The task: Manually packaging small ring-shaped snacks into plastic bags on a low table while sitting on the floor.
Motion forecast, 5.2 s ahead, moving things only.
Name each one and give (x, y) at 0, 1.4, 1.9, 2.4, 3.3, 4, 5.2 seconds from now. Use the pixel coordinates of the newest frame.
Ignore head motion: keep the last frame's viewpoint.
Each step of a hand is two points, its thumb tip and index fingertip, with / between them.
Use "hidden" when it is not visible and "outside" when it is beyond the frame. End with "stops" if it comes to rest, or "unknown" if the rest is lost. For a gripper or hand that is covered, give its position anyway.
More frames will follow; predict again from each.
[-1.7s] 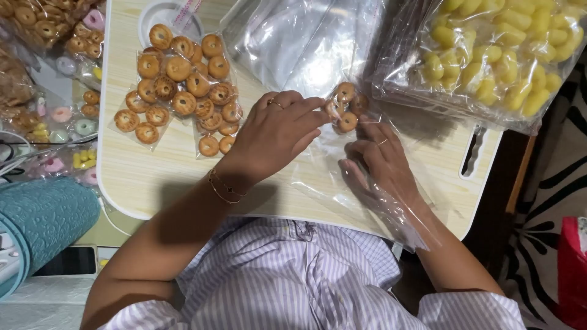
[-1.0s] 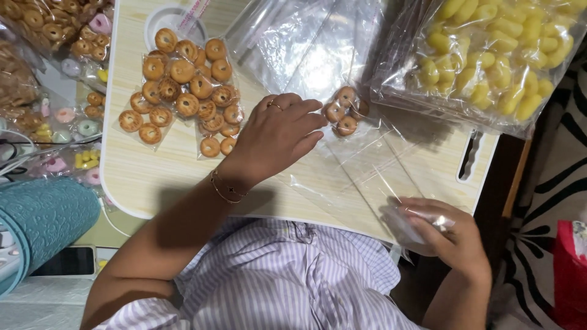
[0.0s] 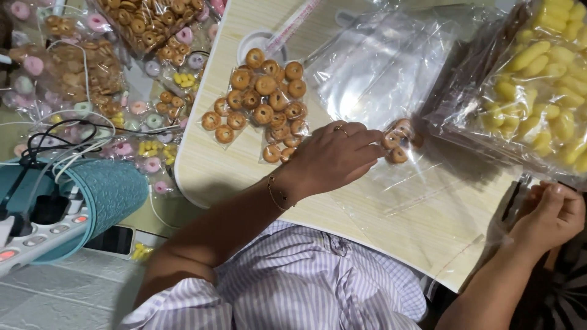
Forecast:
small packet of four ring biscuits: (264, 100) (269, 97) (249, 79) (373, 156) (417, 218) (410, 219) (413, 215)
left hand: (371, 156)/(378, 150) (276, 118)/(264, 94) (246, 85)/(227, 55) (359, 161)/(367, 132) (408, 215)/(402, 203) (409, 238)/(413, 205) (403, 231)/(413, 196)
right hand: (558, 186)/(551, 189) (548, 182)/(542, 186) (549, 181)/(544, 183) outside/(579, 209) (412, 230)/(414, 215) (413, 230)/(417, 208) (415, 230)/(431, 200)

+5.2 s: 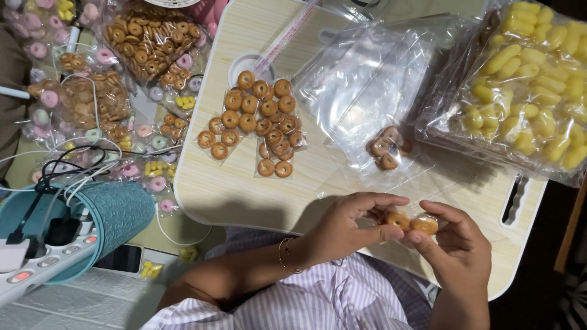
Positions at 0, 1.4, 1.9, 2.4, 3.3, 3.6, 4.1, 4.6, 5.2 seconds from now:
small packet of four ring biscuits: (408, 222) (399, 222) (402, 212) (446, 217) (455, 262) (446, 254) (431, 241) (405, 210) (375, 190)
large clear plastic bag: (404, 186) (404, 186) (404, 186) (404, 186) (432, 209) (419, 209) (409, 207) (407, 205) (402, 207)
left hand: (396, 238)/(404, 203) (394, 230)/(399, 213) (394, 221)/(396, 197) (388, 213)/(395, 181) (396, 206)/(406, 178) (381, 203)/(395, 163) (376, 207)/(388, 162) (376, 207)/(386, 163) (374, 210)/(383, 162)
right hand: (413, 238)/(427, 206) (405, 241)/(410, 213) (407, 224)/(409, 214) (462, 229)/(457, 216) (488, 271)/(489, 259) (445, 267)/(454, 250) (431, 259)/(436, 246) (404, 237)/(406, 209) (383, 216)/(381, 191)

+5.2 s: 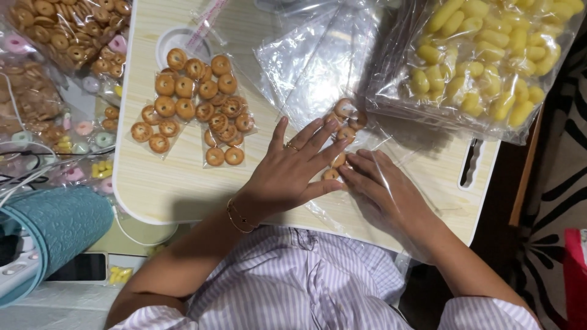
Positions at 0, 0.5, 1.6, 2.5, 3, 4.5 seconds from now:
small packet of four ring biscuits: (338, 168) hidden (322, 163) (323, 153) stops
left hand: (339, 188)/(342, 137) (337, 188)/(344, 143) (316, 152)/(331, 125) (321, 160)/(329, 125) (326, 166)/(329, 126) (317, 163)/(329, 126)
right hand: (348, 193)/(342, 167) (336, 179)/(330, 169) (333, 181)/(329, 172) (331, 184)/(328, 174) (327, 183)/(325, 168) (333, 186)/(327, 178)

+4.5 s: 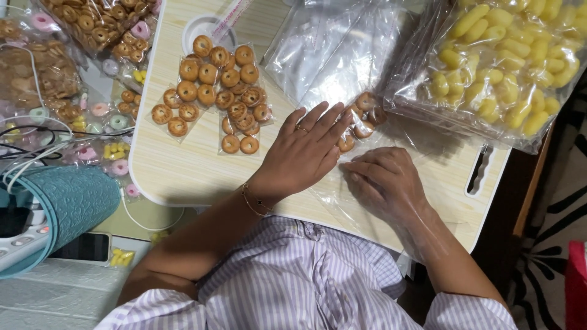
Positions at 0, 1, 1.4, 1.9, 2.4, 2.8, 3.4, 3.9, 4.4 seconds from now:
small packet of four ring biscuits: (197, 82) (197, 82) (197, 82) (197, 82) (197, 82) (197, 82) (197, 82) (197, 82) (212, 91)
large clear plastic bag: (378, 178) (384, 182) (385, 179) (386, 179) (386, 178) (389, 172) stops
left hand: (336, 150)/(351, 115) (343, 149)/(350, 117) (343, 150)/(351, 115) (342, 150)/(349, 113) (342, 151)/(348, 114) (340, 153)/(352, 119) (187, 91)/(164, 69) (188, 90)/(171, 81) (219, 106)/(199, 97)
right hand: (351, 175)/(344, 166) (565, 196)/(560, 157) (520, 152)/(517, 154) (515, 149)/(515, 151) (512, 149)/(513, 152) (508, 149)/(509, 151) (510, 152)/(502, 154) (509, 154)/(502, 162) (511, 152)/(497, 159)

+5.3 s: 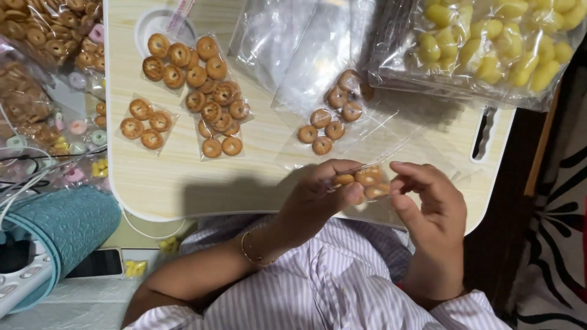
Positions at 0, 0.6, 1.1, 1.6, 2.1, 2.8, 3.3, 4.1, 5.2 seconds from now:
small packet of four ring biscuits: (363, 182) (360, 190) (361, 193) (363, 193) (363, 188) (367, 196) (368, 195) (373, 196) (385, 193)
left hand: (358, 189)/(365, 170) (363, 201)/(364, 189) (366, 203)/(365, 193) (366, 206)/(366, 194) (359, 199)/(358, 194) (364, 205)/(351, 205) (368, 206)/(357, 203) (368, 204)/(355, 206) (372, 216)/(365, 192)
right hand: (395, 197)/(400, 166) (386, 193)/(385, 182) (383, 197)/(383, 187) (379, 202)/(377, 188) (370, 207)/(372, 193) (377, 210)/(378, 189) (377, 203)/(378, 194) (381, 204)/(382, 193) (386, 208)/(392, 179)

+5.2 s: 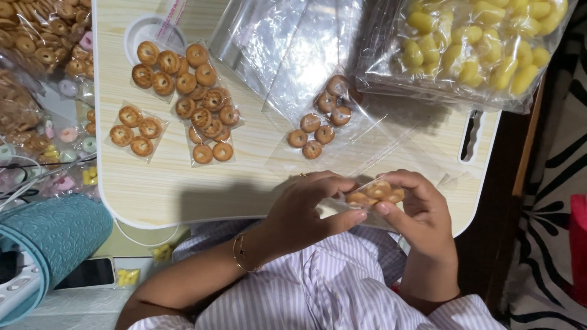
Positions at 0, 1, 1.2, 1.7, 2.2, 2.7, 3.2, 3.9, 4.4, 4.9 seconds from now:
small packet of four ring biscuits: (375, 194) (425, 207) (381, 176) (381, 176) (376, 174) (345, 161) (346, 160) (344, 161) (340, 162) (337, 161)
large clear plastic bag: (361, 156) (365, 166) (365, 166) (362, 165) (360, 164) (360, 165) stops
left hand: (362, 218)/(355, 194) (324, 167)/(324, 126) (324, 167)/(323, 126) (319, 162)/(316, 122) (316, 157)/(315, 120) (317, 158)/(316, 121) (319, 158)/(318, 120) (318, 163)/(321, 124) stops
right hand: (376, 209)/(381, 180) (444, 225)/(438, 197) (436, 206)/(436, 195) (411, 206)/(414, 194) (375, 193)/(377, 175) (342, 183)/(348, 164) (339, 185)/(346, 154) (334, 184)/(342, 156) (333, 179)/(346, 155) (324, 174)/(332, 137)

